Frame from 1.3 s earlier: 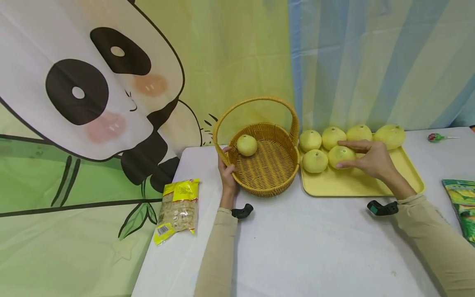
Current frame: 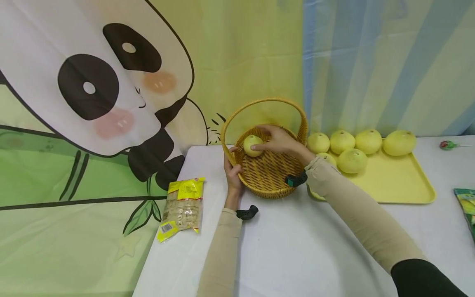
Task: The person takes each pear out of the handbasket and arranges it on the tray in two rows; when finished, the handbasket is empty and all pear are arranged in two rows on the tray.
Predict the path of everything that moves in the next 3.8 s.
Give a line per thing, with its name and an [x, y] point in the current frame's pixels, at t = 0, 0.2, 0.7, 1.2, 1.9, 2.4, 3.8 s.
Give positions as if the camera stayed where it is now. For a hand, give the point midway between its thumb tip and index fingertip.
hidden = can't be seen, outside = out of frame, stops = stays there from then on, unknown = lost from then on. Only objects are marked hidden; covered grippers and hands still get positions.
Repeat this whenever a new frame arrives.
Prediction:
yellow-green pear: [253, 146] [253, 146] [256, 149] [259, 151] [295, 158] [361, 154] [383, 162]
right hand: [253, 137] [247, 141] [247, 149] [252, 149] [286, 155] [355, 147] [380, 157]

